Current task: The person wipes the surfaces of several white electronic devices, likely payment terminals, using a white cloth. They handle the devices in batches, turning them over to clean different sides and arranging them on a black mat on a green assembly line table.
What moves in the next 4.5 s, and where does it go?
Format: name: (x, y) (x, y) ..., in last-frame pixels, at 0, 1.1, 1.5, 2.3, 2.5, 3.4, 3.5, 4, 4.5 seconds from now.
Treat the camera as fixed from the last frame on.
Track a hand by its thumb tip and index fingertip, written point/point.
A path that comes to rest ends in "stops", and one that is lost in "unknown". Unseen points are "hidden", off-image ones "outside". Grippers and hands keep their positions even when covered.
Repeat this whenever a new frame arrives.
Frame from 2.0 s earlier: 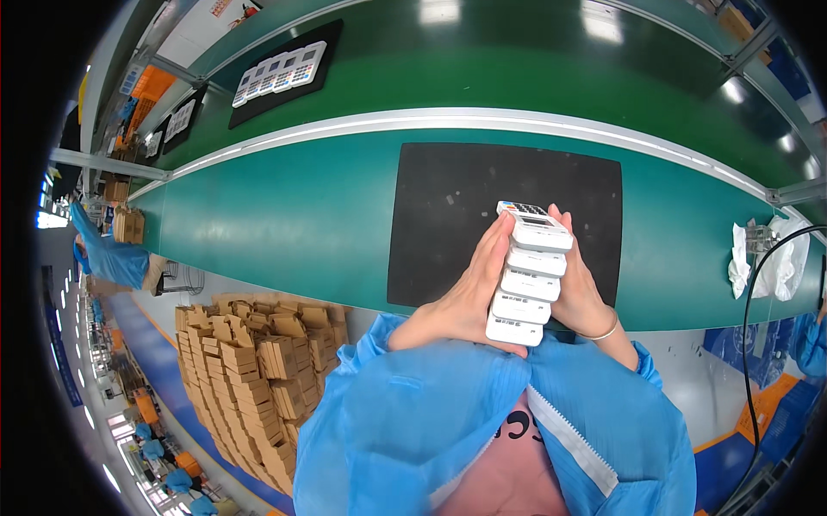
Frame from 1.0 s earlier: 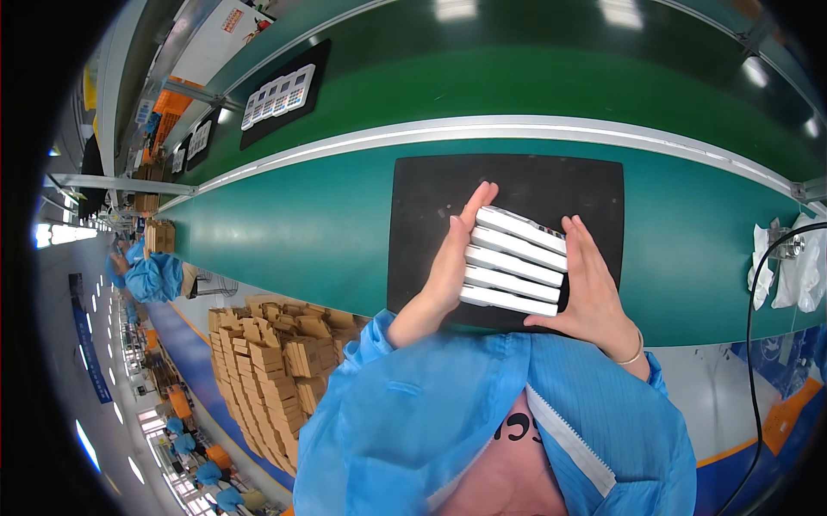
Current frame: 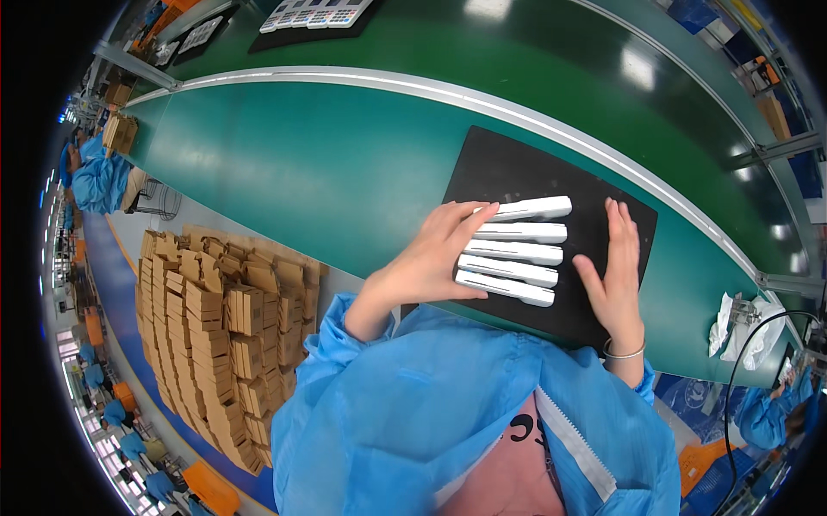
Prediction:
white payment terminal: (525, 209) (535, 231) (544, 233) (503, 204) (500, 203) (475, 220) stops
white payment terminal: (519, 232) (549, 231) (562, 228) hidden hidden (507, 236) (504, 236) (500, 232) (509, 233)
white payment terminal: (513, 252) (565, 248) (575, 250) hidden hidden (551, 258) stops
white payment terminal: (508, 270) (579, 272) (588, 273) (574, 261) (572, 259) (596, 284) (596, 284) (583, 278) (591, 267)
white payment terminal: (505, 289) (591, 276) (589, 290) (626, 263) (627, 268) (633, 286) (628, 289) (619, 283) (622, 276)
left hand: (479, 292)/(495, 205) (531, 297)/(557, 215) (535, 276)/(581, 186) (548, 301)/(598, 223) (542, 299)/(589, 221) (472, 284)/(456, 201) (472, 280)/(451, 199) (471, 280)/(431, 192) (475, 280)/(427, 200)
right hand: (569, 263)/(606, 206) (580, 313)/(612, 246) (570, 308)/(618, 237) (567, 304)/(609, 217) (567, 303)/(612, 221) (615, 278)/(658, 241) (641, 288)/(671, 261) (571, 328)/(645, 269) (581, 319)/(644, 259)

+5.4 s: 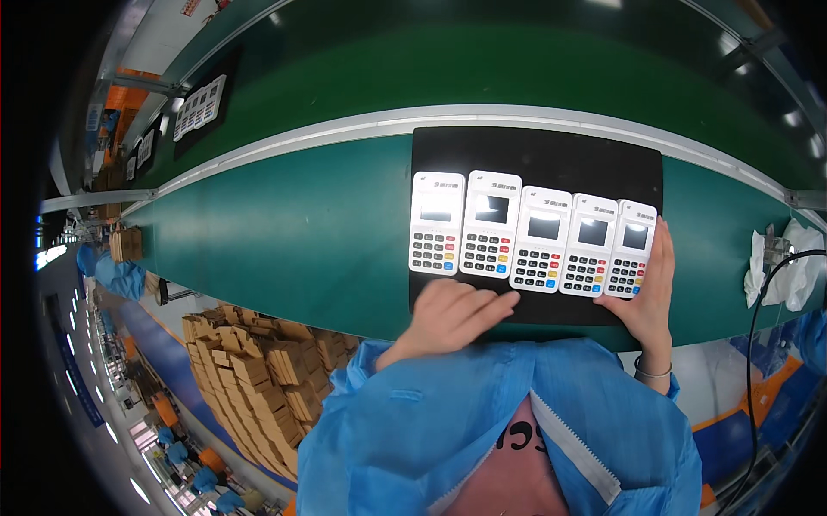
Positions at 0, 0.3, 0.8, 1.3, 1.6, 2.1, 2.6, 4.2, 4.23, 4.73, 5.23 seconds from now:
white payment terminal: (437, 223) (437, 223) (437, 217) (420, 206) (426, 207) (441, 217) (440, 229) stops
white cloth: (755, 268) (755, 268) (755, 268) (751, 264) (712, 261) (557, 198) (532, 193) (526, 190) (533, 189) (620, 213) (687, 247)
left hand: (503, 306)/(513, 287) (506, 290)/(520, 270) (449, 272)/(453, 263) (411, 222)/(386, 180) (423, 228)/(394, 186) (472, 245)/(417, 191) (478, 249)/(421, 190) (497, 251)/(491, 154) stops
right hand: (591, 297)/(653, 225) (589, 296)/(654, 222) (597, 280)/(648, 220) (748, 276)/(754, 283) (725, 256)/(717, 259) (564, 208)/(558, 196) (541, 219)/(531, 203) (532, 200)/(528, 191) (535, 194)/(530, 185) (658, 205)/(645, 192) (701, 244)/(702, 238)

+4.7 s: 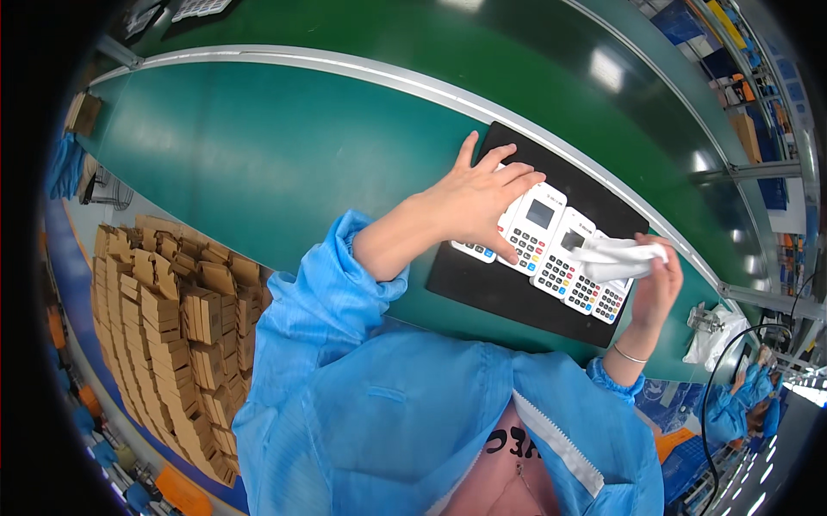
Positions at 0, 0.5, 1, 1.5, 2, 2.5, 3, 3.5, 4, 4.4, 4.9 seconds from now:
white cloth: (618, 258) (645, 302) (646, 275) (639, 267) (639, 283) (642, 276) (642, 279) (640, 275) (638, 276) (641, 277) (642, 293)
left hand: (504, 257)/(536, 176) (504, 256)/(540, 174) (544, 310)/(588, 226) stops
right hand: (650, 260)/(641, 248) (653, 301)/(654, 297) (610, 295)/(616, 283) (600, 296)/(607, 279) (625, 295)/(627, 290) (619, 285)/(623, 278) (617, 289)/(624, 280) (623, 286)/(629, 270) (622, 286)/(628, 271) (618, 295)/(622, 282) (641, 296)/(643, 284)

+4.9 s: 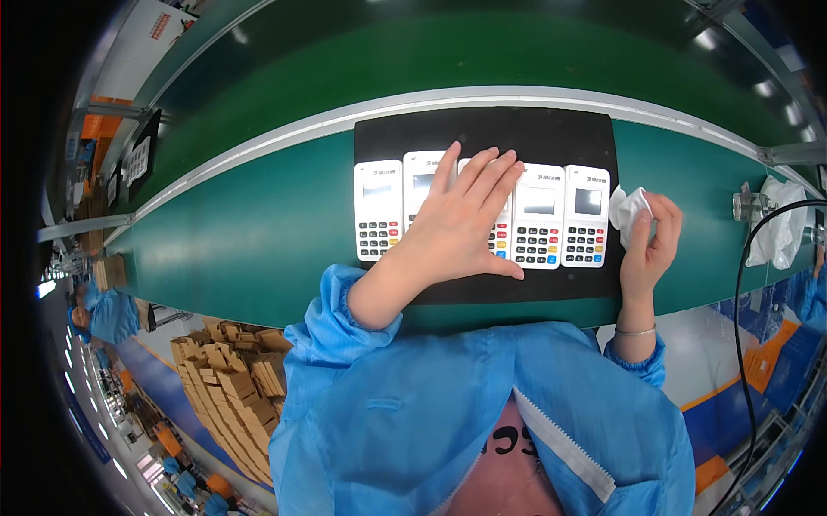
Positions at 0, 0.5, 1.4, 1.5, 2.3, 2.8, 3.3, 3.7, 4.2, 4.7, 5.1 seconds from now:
white cloth: (629, 213) (618, 207) (615, 206) (619, 208) (625, 207) (673, 174) (686, 174) (662, 161) (689, 197) (672, 194) (685, 197)
left hand: (514, 274)/(517, 167) (504, 274)/(512, 165) (500, 275)/(509, 164) (505, 275)/(512, 164) (513, 273)/(514, 164) (510, 272)/(513, 164) (489, 262)/(497, 159) (479, 252)/(488, 156) (481, 247)/(493, 155) (507, 268)/(510, 167) (519, 271)/(516, 166)
right hand: (643, 212)/(639, 196) (623, 211)/(624, 192) (620, 212)/(621, 194) (624, 212)/(625, 194) (644, 211)/(653, 189) (641, 210)/(667, 183) (620, 185)/(657, 148) (603, 136)/(614, 126) (644, 145)/(664, 143) (698, 184)/(706, 184) (720, 207)/(721, 210)

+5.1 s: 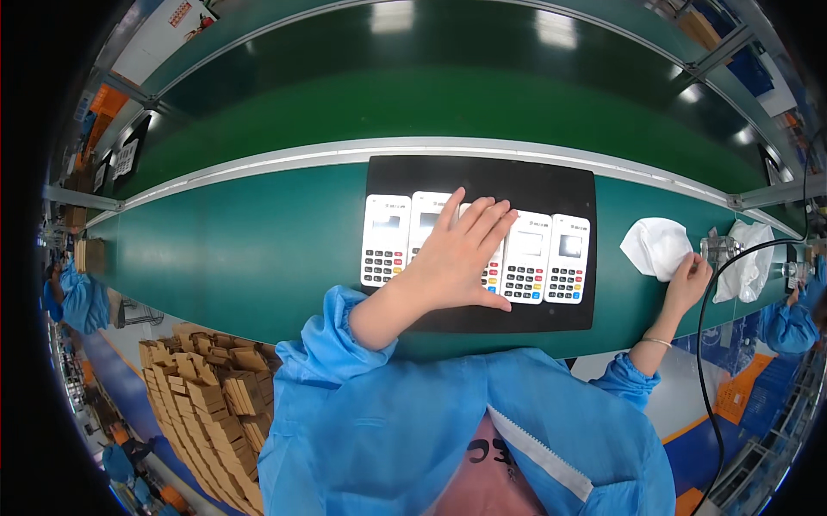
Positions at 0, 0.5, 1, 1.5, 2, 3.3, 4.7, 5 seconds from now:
white payment terminal: (385, 240) (385, 240) (385, 240) (385, 240) (385, 240) (385, 240) (380, 210) (327, 199)
white cloth: (656, 246) (634, 245) (607, 241) (607, 237) (608, 238) (587, 250) (615, 235) (611, 235)
left hand: (504, 307)/(511, 214) (502, 304)/(512, 211) (500, 303)/(512, 212) (499, 305)/(510, 212) (502, 306)/(512, 212) (511, 333)/(534, 313) (386, 238)/(355, 181) (297, 191)/(343, 165)
right hand: (689, 254)/(690, 257) (664, 245)/(655, 242) (599, 266)/(602, 260) (589, 272)/(588, 264) (585, 276)/(585, 268) (543, 281)/(539, 266) (637, 231)/(639, 222) (631, 232)/(632, 224)

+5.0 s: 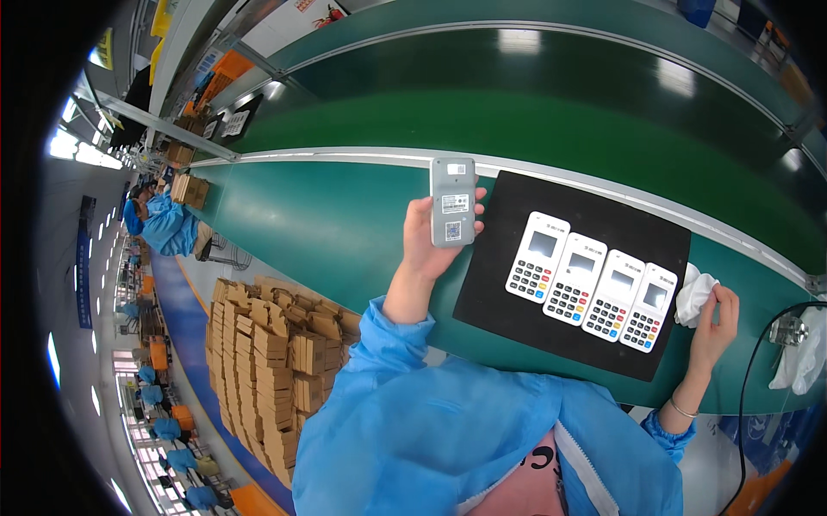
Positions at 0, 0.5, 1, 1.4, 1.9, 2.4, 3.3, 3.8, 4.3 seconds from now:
white payment terminal: (452, 201) (460, 210) (462, 214) (461, 216) (494, 240) stops
white cloth: (695, 295) (699, 296) (699, 296) (700, 296) (700, 297) (695, 297) (689, 300) (675, 308) (722, 338)
left hand: (426, 188)/(471, 176) (428, 184)/(487, 185) (432, 186)/(493, 190) (431, 187)/(492, 190) (499, 230)/(492, 196) (498, 235)/(479, 191) (575, 377)/(615, 339) (575, 374)/(615, 338) (576, 369)/(614, 336)
right hand: (713, 296)/(715, 288) (716, 295)/(717, 286) (716, 293)/(717, 285) (716, 293)/(717, 285) (717, 292)/(718, 286) (716, 290)/(708, 281) (670, 328)/(674, 316) (669, 330)/(670, 317) (741, 339)/(745, 329)

